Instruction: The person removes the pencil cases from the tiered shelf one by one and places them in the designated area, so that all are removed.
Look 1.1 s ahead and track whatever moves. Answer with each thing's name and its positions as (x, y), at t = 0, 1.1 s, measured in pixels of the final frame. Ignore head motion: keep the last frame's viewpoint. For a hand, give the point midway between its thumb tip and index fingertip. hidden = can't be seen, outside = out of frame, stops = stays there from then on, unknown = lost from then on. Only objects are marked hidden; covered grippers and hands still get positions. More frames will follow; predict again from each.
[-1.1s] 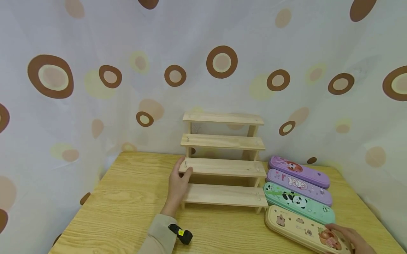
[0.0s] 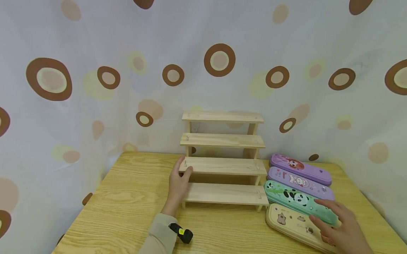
right hand: (311, 204) (272, 175)

